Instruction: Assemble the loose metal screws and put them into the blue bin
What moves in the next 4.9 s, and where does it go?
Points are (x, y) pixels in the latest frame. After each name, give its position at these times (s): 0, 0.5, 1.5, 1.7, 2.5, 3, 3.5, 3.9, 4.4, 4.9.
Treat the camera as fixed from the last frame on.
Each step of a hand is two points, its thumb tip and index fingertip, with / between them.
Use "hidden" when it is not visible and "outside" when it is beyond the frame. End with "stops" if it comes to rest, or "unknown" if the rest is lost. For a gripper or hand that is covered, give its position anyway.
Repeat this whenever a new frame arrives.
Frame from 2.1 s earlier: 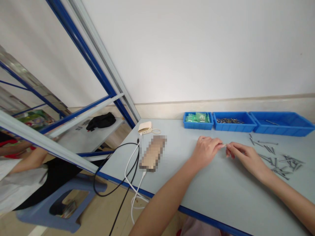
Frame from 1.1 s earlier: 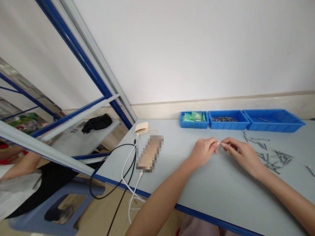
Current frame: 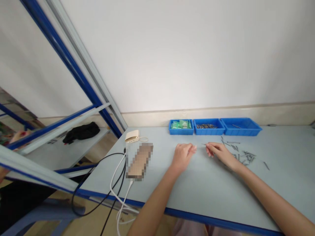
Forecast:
metal screw: hidden (229, 170) (229, 170) (229, 170) (231, 171) (233, 169) (225, 159) (194, 156) (191, 156) (191, 157)
left hand: (194, 147)/(196, 154) (131, 167)/(130, 161) (137, 170)/(137, 164) (137, 173)/(137, 165) (133, 173)/(134, 164) (129, 169)/(131, 161) (134, 163)/(134, 156) (133, 161)/(135, 155) (141, 153)/(144, 148) (140, 153)/(144, 149)
right hand: (206, 144)/(208, 154) (237, 116)/(237, 130) (235, 177)/(228, 169) (236, 177)/(230, 171) (237, 177)/(233, 171) (235, 175)/(233, 169) (227, 163)/(227, 161) (194, 159)/(194, 160) (191, 159)/(193, 162) (190, 159)/(193, 163)

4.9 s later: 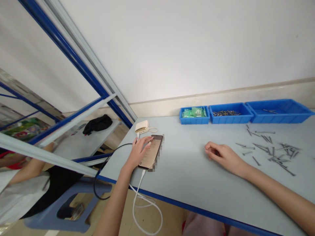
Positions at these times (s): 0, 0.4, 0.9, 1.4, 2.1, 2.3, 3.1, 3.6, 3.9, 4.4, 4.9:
metal screw: (206, 148) (206, 150) (206, 149) (220, 138) (221, 135) stops
left hand: (150, 143)/(153, 139) (150, 143)/(152, 138) (149, 142)/(150, 135) (218, 139)/(220, 136) (219, 136)/(216, 138) (220, 135)/(218, 137) (222, 136)/(220, 137) (221, 135)/(219, 140) (221, 135)/(219, 141) (224, 138)/(221, 135) (221, 134)/(217, 137)
right hand: (206, 151)/(209, 155) (206, 152)/(208, 155) (206, 152)/(207, 155) (218, 140)/(219, 147) (222, 137)/(221, 140) (224, 134)/(225, 142) (224, 134)/(227, 144) (223, 135)/(223, 140) (224, 133)/(224, 138) (224, 134)/(224, 136) (222, 138)/(222, 136)

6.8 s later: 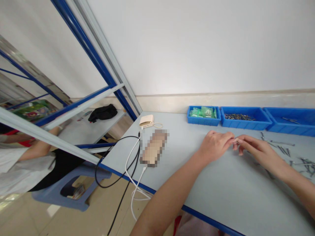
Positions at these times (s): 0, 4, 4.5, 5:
left hand: (236, 141)/(233, 141) (136, 151)/(145, 136) (146, 147)/(150, 137) (231, 146)/(235, 140)

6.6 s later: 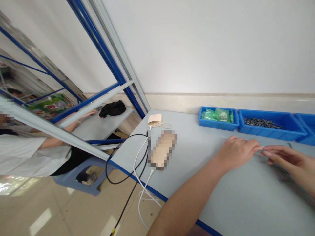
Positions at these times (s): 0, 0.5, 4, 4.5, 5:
metal screw: hidden hidden hidden (293, 176) (280, 154)
left hand: (260, 148)/(253, 147) (265, 152)/(254, 150) (138, 138)/(152, 136) (158, 137)/(166, 137) (272, 159)/(269, 147)

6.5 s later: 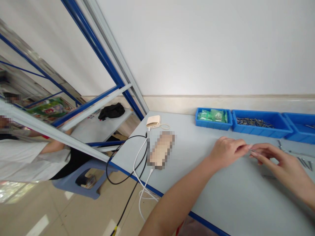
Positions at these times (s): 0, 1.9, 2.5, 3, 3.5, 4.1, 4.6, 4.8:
metal screw: (267, 176) (267, 176) (267, 176) (257, 174) (242, 151) (243, 151) (244, 151) (245, 149)
left hand: (252, 148)/(244, 152) (153, 158)/(158, 151) (148, 150)/(154, 145) (163, 153)/(167, 149) (244, 153)/(237, 150) (242, 154)/(235, 149) (241, 151)/(235, 150) (242, 150)/(235, 149)

